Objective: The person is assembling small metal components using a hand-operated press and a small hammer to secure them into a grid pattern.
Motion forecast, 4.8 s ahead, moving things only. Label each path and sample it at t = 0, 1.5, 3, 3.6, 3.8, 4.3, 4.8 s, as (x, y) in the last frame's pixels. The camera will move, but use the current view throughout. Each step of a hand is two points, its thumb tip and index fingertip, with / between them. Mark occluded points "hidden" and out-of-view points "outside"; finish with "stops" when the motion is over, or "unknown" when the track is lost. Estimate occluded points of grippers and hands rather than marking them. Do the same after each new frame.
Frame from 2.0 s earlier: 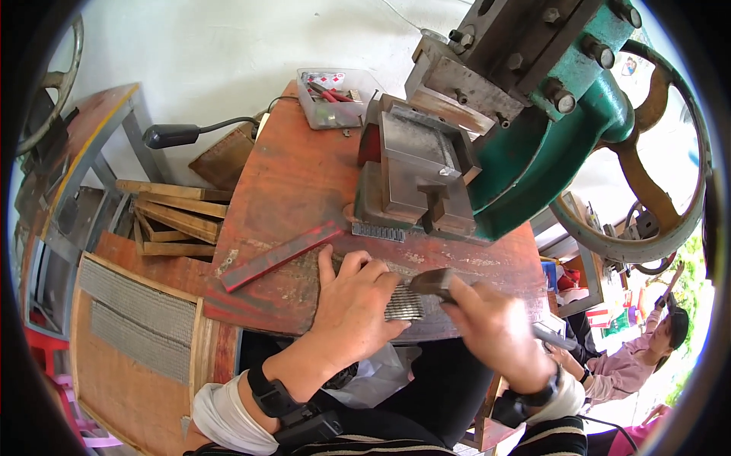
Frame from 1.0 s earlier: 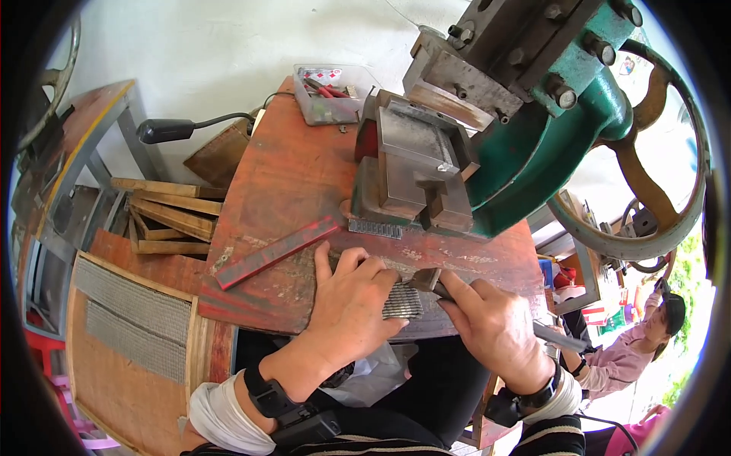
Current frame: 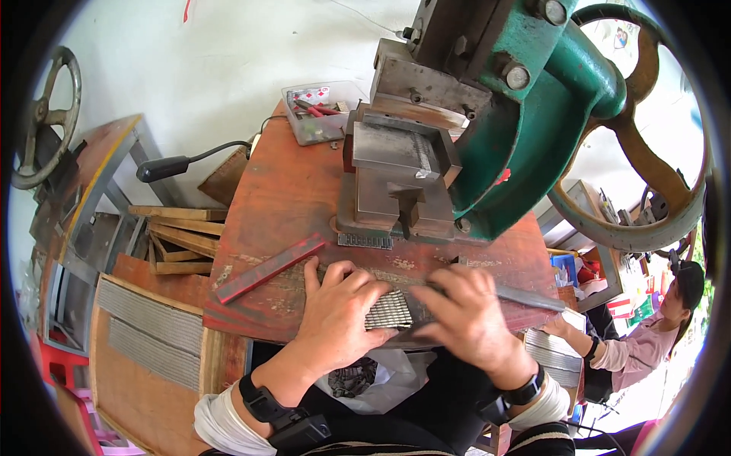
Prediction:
small metal hammer: (505, 293) (505, 293) (474, 305) (470, 328) (498, 317) (505, 286) (505, 286)
left hand: (389, 334)/(387, 289) (390, 330)/(385, 285) (397, 327)/(389, 286) (395, 330)/(388, 284) (393, 332)/(387, 286) (389, 331)/(379, 283) (400, 324)/(382, 283)
right hand: (428, 327)/(423, 287) (426, 336)/(407, 312) (444, 329)/(446, 300) (432, 334)/(434, 307) (466, 313)/(465, 284) (411, 327)/(394, 301) (414, 323)/(402, 292)

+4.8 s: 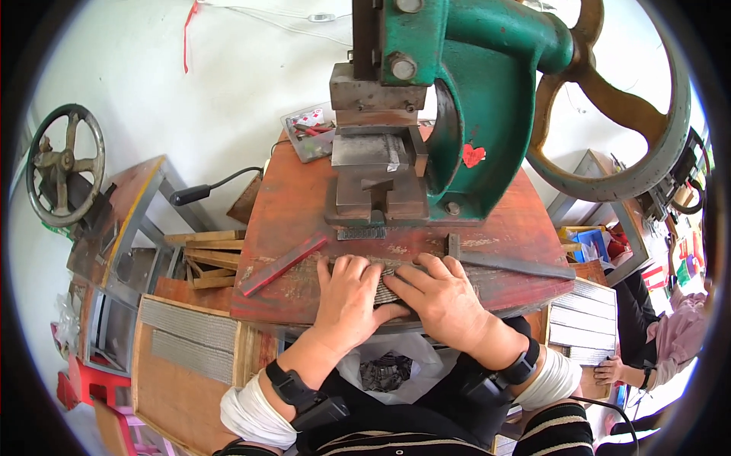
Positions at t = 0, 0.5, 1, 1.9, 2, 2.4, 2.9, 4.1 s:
bundle of ribbed metal strips: (385, 287) (316, 275) (368, 280) (378, 288) (365, 282) (320, 319) (352, 370) (260, 443)
left hand: (400, 308)/(378, 272) (263, 239)/(330, 247) (398, 296)/(368, 261) (394, 303)/(369, 269) (395, 289)/(362, 265) (271, 283)/(336, 302) (361, 371)/(352, 358) (168, 352)/(162, 342)
right hand: (411, 305)/(395, 277) (456, 296)/(452, 283) (448, 289)/(446, 277) (450, 291)/(448, 279) (450, 292)/(447, 280) (453, 291)/(451, 283) (448, 286)/(445, 277) (518, 268)/(516, 256)

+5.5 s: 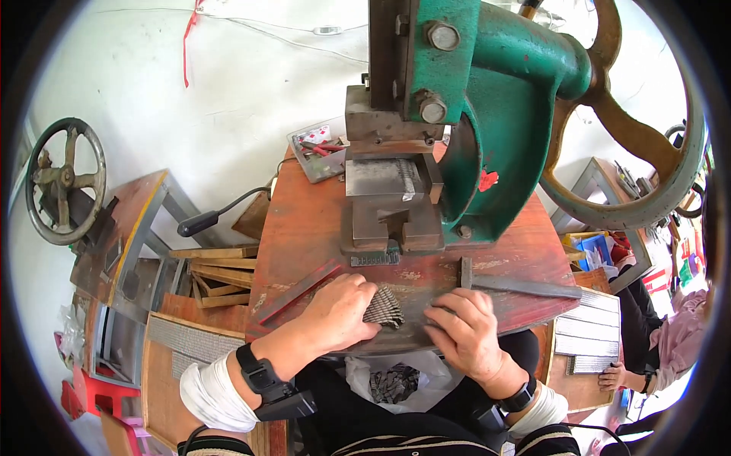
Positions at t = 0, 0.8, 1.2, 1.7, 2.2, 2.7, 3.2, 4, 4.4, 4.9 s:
left hand: (374, 331)/(371, 294) (377, 331)/(370, 288) (379, 331)/(371, 288) (383, 339)/(370, 288) (387, 319)/(369, 282) (383, 372)/(374, 355) (168, 363)/(166, 361) (290, 338)/(274, 319) (377, 326)/(367, 283) (367, 321)/(355, 280)
right hand: (428, 331)/(427, 310) (395, 329)/(389, 280) (404, 326)/(395, 286) (399, 323)/(394, 313) (406, 327)/(408, 314) (385, 361)/(383, 356) (419, 342)/(413, 343) (435, 326)/(434, 317) (395, 323)/(376, 276) (393, 318)/(381, 276)

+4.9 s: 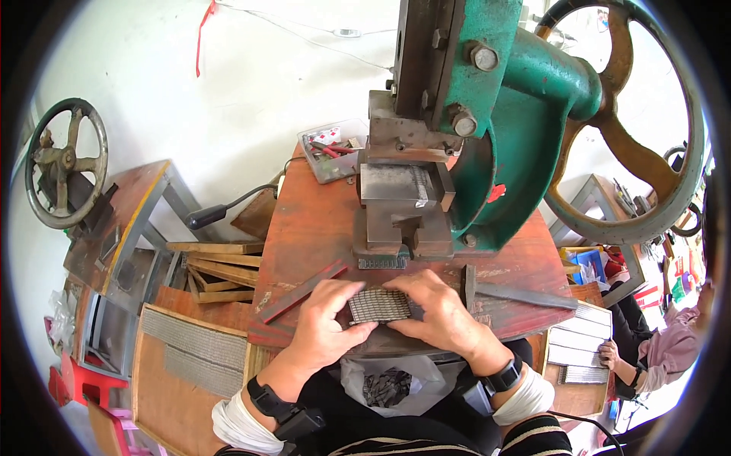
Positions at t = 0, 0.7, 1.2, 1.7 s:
bundle of ribbed metal strips: (379, 306) (414, 170) stops
flat red bar: (302, 291) (314, 263) (326, 239) (402, 187)
left hand: (372, 325)/(362, 285) (395, 187)/(375, 154) (304, 264)/(292, 240) (396, 186)/(369, 167)
right hand: (397, 323)/(388, 282) (435, 189)/(445, 178) (447, 186)/(447, 181) (473, 203)/(469, 183)

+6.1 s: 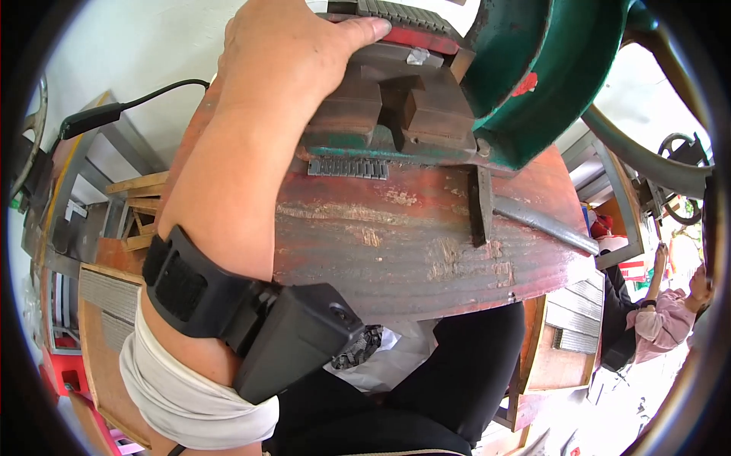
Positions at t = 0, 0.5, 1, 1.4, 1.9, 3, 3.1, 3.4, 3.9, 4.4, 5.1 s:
bundle of ribbed metal strips: (405, 16) (405, 16) (405, 16) (405, 16) (405, 16) (405, 16) (405, 16) (405, 16) (405, 16) (434, 27) (436, 25)
flat red bar: (394, 34) (351, 62) hidden hidden hidden (231, 163) (220, 191) (238, 220) (296, 230) stops
large spoked press handwheel: hidden (675, 83) (649, 44) hidden hidden hidden hidden hidden hidden hidden hidden
left hand: (395, 32)/outside (337, 52)/(291, 10) unknown

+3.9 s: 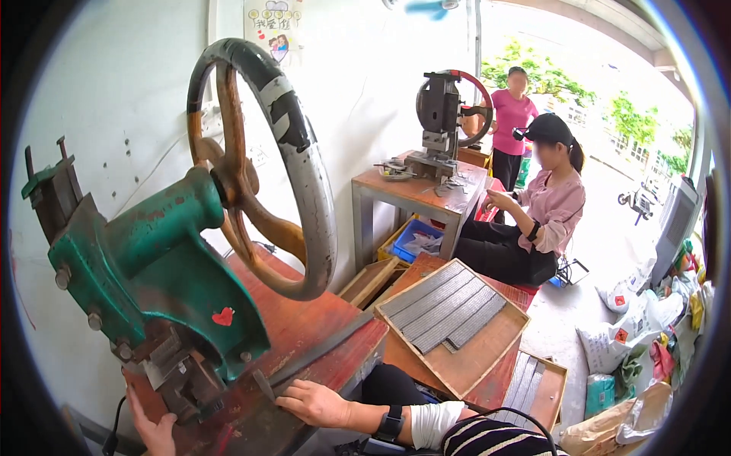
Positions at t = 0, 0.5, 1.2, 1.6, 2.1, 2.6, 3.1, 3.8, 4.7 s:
small metal hammer: (314, 352) (314, 352) (314, 352) (314, 352) (314, 352) (314, 352) (314, 352) (309, 345) (271, 419)
bundle of ribbed metal strips: (166, 353) (168, 345) (167, 350) (188, 422) (249, 440) (253, 438) (244, 444) stops
left hand: (161, 405)/(134, 384) (188, 359)/(159, 339) (181, 360)/(162, 347) (196, 441)/(181, 425) (278, 452)/(246, 431) (279, 447)/(245, 425) (277, 448)/(243, 430) (277, 450)/(247, 431) (277, 444)/(250, 429)
right hand: (292, 411)/(276, 399) (303, 402)/(288, 394) (299, 407)/(286, 399) (292, 389)/(277, 371) (286, 447)/(241, 425) outside/(256, 407) (277, 452)/(237, 422) (326, 344)/(302, 336) (283, 418)/(245, 416)

